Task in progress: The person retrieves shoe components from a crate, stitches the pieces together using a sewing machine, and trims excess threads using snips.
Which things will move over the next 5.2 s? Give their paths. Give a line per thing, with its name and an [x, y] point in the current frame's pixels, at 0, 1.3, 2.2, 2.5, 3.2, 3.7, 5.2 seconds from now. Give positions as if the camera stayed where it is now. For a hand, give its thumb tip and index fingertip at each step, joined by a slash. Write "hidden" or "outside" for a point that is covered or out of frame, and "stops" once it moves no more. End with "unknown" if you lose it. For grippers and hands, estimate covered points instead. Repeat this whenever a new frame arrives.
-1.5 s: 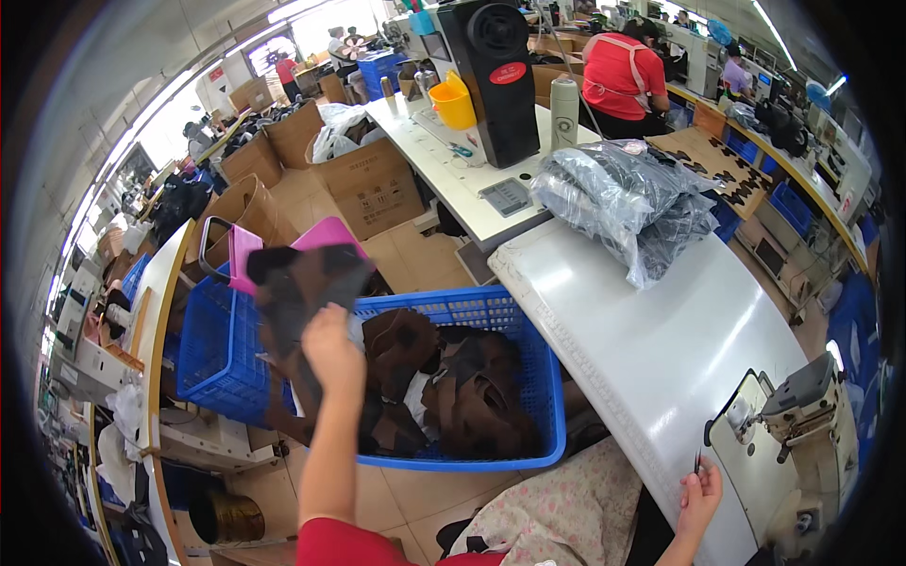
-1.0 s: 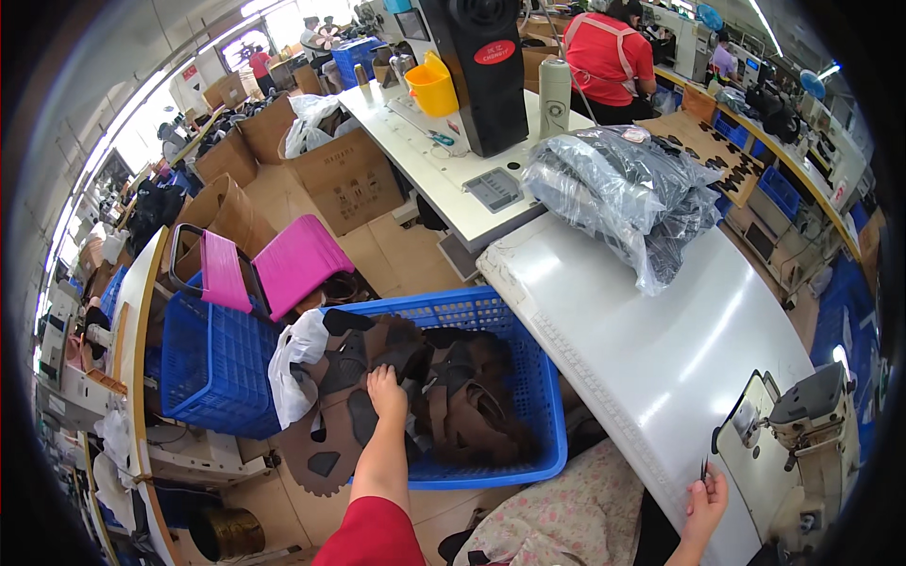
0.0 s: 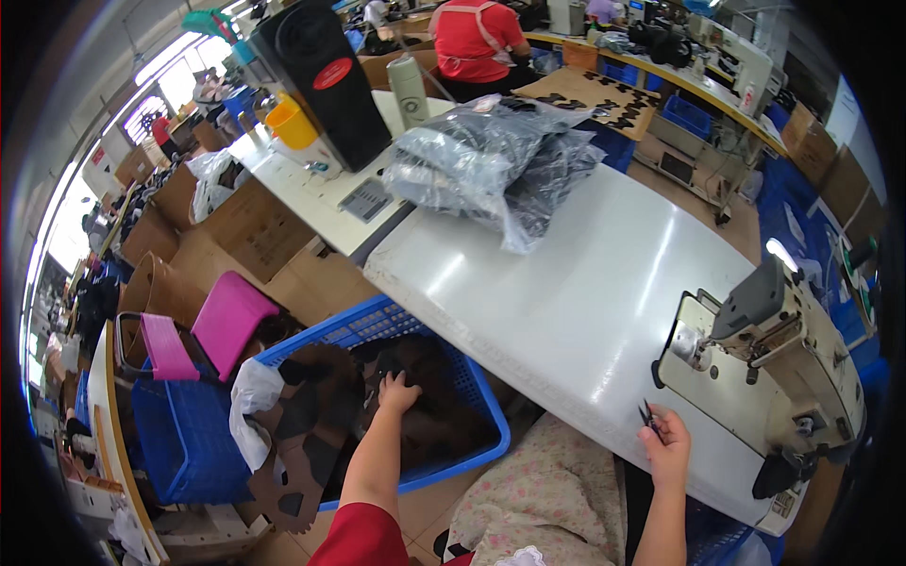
brown and black shoe upper: [403, 389] hidden [715, 450] [699, 433] [675, 411] [705, 422] [694, 424]
black thread snips: [650, 419] [779, 490] hidden hidden hidden [789, 494] [789, 494]
left hand: [421, 389]/[402, 370] [339, 379]/[344, 366] [607, 377]/[603, 358] [674, 389]/[670, 373] [656, 384]/[651, 365] [678, 393]/[679, 375] [676, 393]/[678, 375]
right hand: [639, 435]/[647, 411] [771, 504]/[774, 494] [761, 486]/[786, 477] [762, 484]/[784, 479] [760, 486]/[782, 477] [760, 483]/[781, 477] [772, 478]/[779, 479]

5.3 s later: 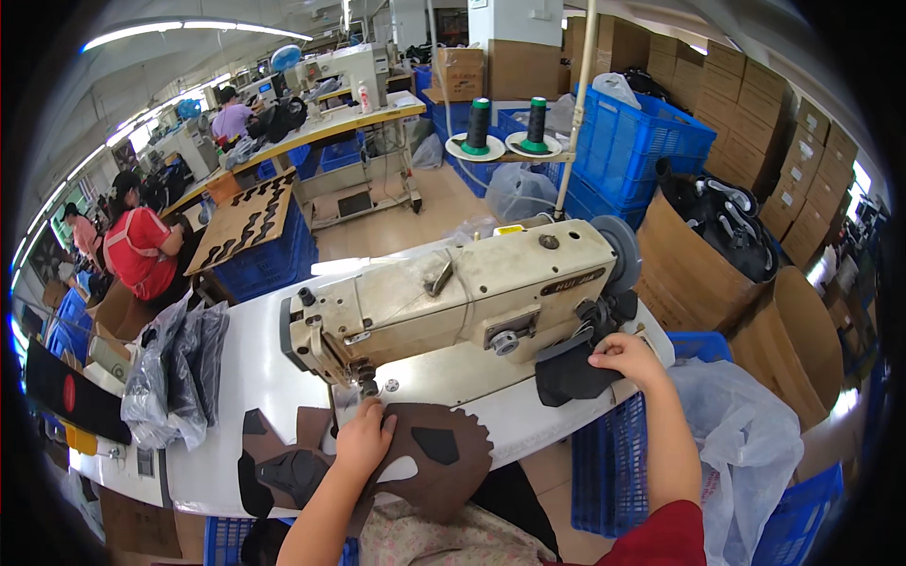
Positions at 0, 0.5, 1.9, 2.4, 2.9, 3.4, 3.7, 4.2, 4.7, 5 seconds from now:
black fabric patch: [573, 374] [397, 452] [338, 433] [348, 435] [347, 439] [346, 433] stops
left hand: [395, 421]/[383, 407] [394, 422]/[393, 420] [345, 413]/[342, 402] [357, 425]/[354, 411] [365, 431]/[358, 415] [362, 420]/[359, 403] stops
right hand: [589, 365]/[596, 362] [407, 434]/[410, 422] [390, 440]/[396, 410] [388, 439]/[391, 409] [388, 439]/[394, 419] [387, 427]/[403, 413] [387, 422]/[404, 404] [387, 421]/[393, 399] [385, 424]/[395, 406] [382, 420]/[391, 399]

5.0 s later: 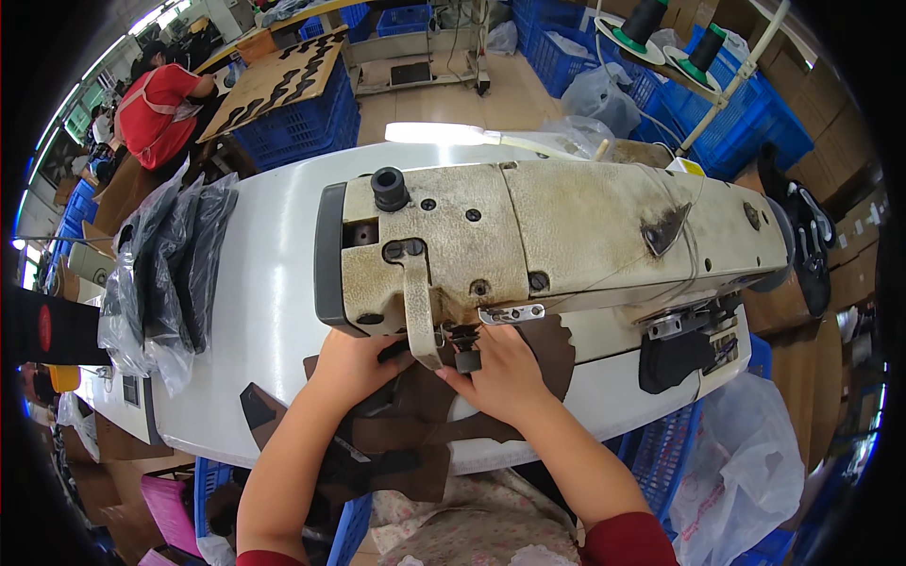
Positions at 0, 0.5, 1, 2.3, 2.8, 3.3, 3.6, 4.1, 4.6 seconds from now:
brown and black shoe upper: [416, 405] [416, 406] [415, 403] [405, 408] [406, 408] [430, 407] [441, 403] [435, 403] [424, 405]
black fabric patch: [388, 376] [390, 377] [387, 375] [376, 376] [380, 376] [396, 372] [407, 369] stops
left hand: [408, 360]/[409, 334] [411, 358]/[408, 331] [407, 354]/[408, 325] [394, 347]/[404, 315] [400, 351]/[398, 329] [400, 339]/[413, 311] [411, 347]/[408, 327] [402, 350]/[394, 336] [402, 347]/[393, 336]
right hand: [441, 371]/[457, 341] [438, 374]/[469, 356] [434, 384]/[453, 354] [424, 433]/[432, 408] [439, 431]/[435, 397] [461, 412]/[456, 374] [478, 392]/[469, 359] [484, 393]/[466, 359] [473, 396]/[470, 375]

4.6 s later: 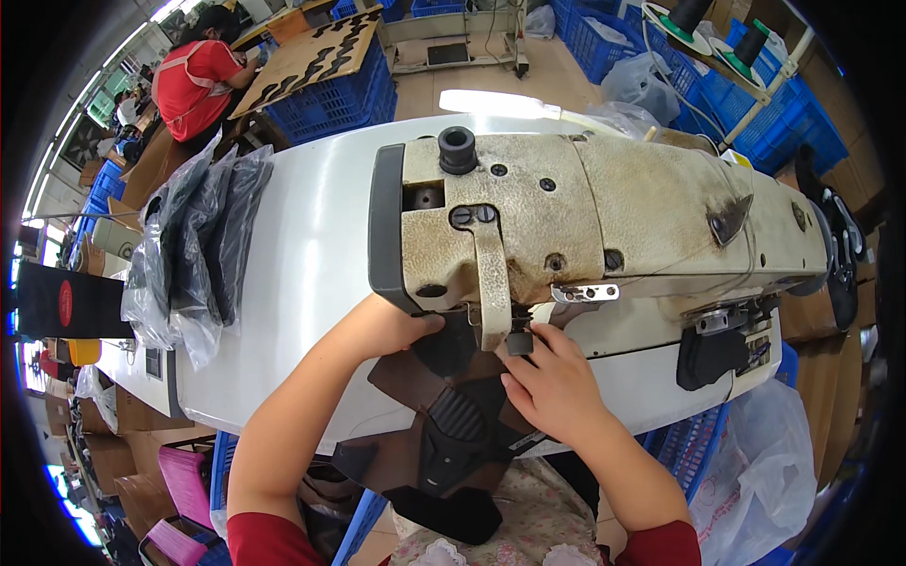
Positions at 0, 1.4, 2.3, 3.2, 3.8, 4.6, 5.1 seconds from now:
brown and black shoe upper: [460, 388] [458, 386] [458, 385] [439, 367] [445, 360] [478, 368] [442, 356]
black fabric patch: [444, 344] [432, 337] [460, 337] [447, 326] [444, 321] [461, 324] hidden
left hand: [440, 326]/[431, 314] [401, 347]/[407, 312] [431, 365]/[452, 339] [441, 314]/[449, 296] [424, 308]/[446, 296] [433, 335]/[443, 306] [434, 308]/[451, 295]
right hand: [511, 381]/[509, 358] [510, 386]/[501, 350] [502, 414]/[493, 377] [488, 391]/[482, 350] [486, 378]/[483, 343] [500, 360]/[511, 330] [471, 392]/[482, 341]

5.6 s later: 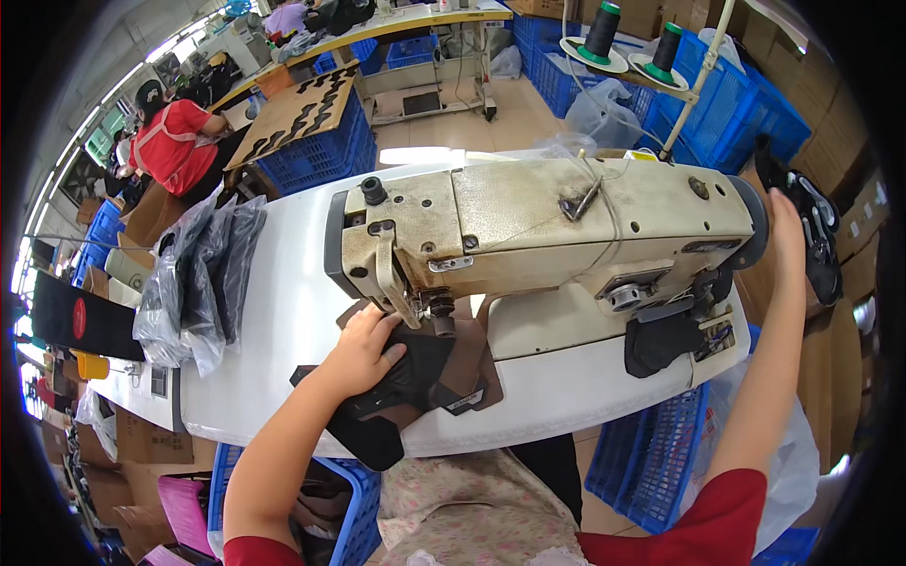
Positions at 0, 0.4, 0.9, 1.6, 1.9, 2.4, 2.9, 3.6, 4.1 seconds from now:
left hand: [401, 348]/[398, 317] [393, 352]/[389, 323] [390, 351]/[388, 318] [391, 349]/[390, 317] [346, 318]/[346, 312] [267, 326]/[276, 329] [200, 310]/[208, 318] [382, 427]/[380, 422] [431, 478]/[429, 472]
right hand: [784, 187]/[786, 181] [756, 199]/[750, 196] [769, 201]/[757, 198] [748, 251]/[745, 243] [764, 302]/[769, 286] [740, 356]/[750, 328] [720, 380]/[733, 343] [487, 444]/[473, 416] [431, 334]/[416, 358]

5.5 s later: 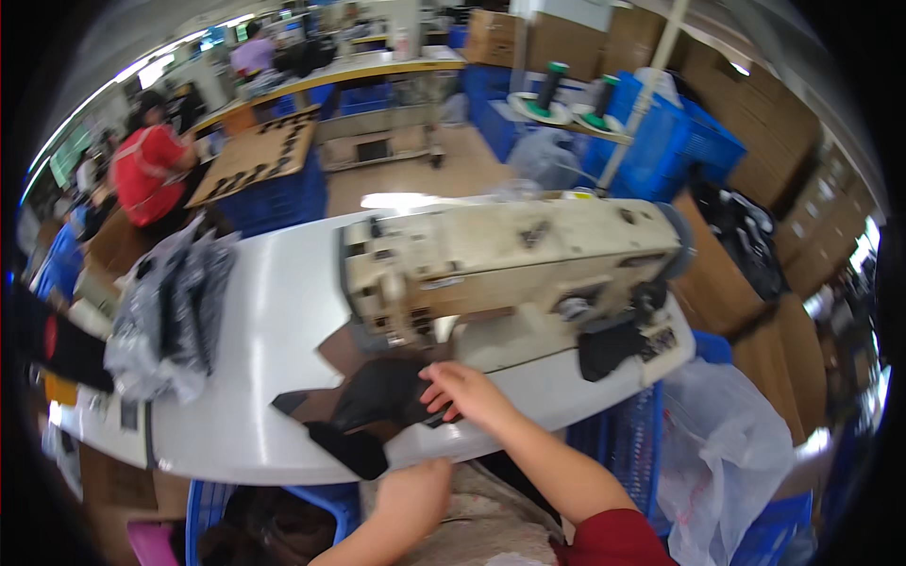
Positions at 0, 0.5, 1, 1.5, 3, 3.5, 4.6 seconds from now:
black thread snips: [658, 330] [658, 330] [664, 330] [616, 385] [496, 450] [480, 451] [668, 329]
left hand: [440, 482]/[437, 480] [453, 454]/[453, 450] [374, 425]/[378, 428] [382, 490]/[392, 490] [462, 493]/[464, 490] [463, 491]/[465, 485] [440, 468]/[437, 463]
right hand: [432, 367]/[422, 377] [667, 357]/[661, 349] [675, 353]/[677, 342] [612, 392]/[609, 380] [504, 467]/[494, 445] [499, 464]/[476, 452] [609, 368]/[600, 355]

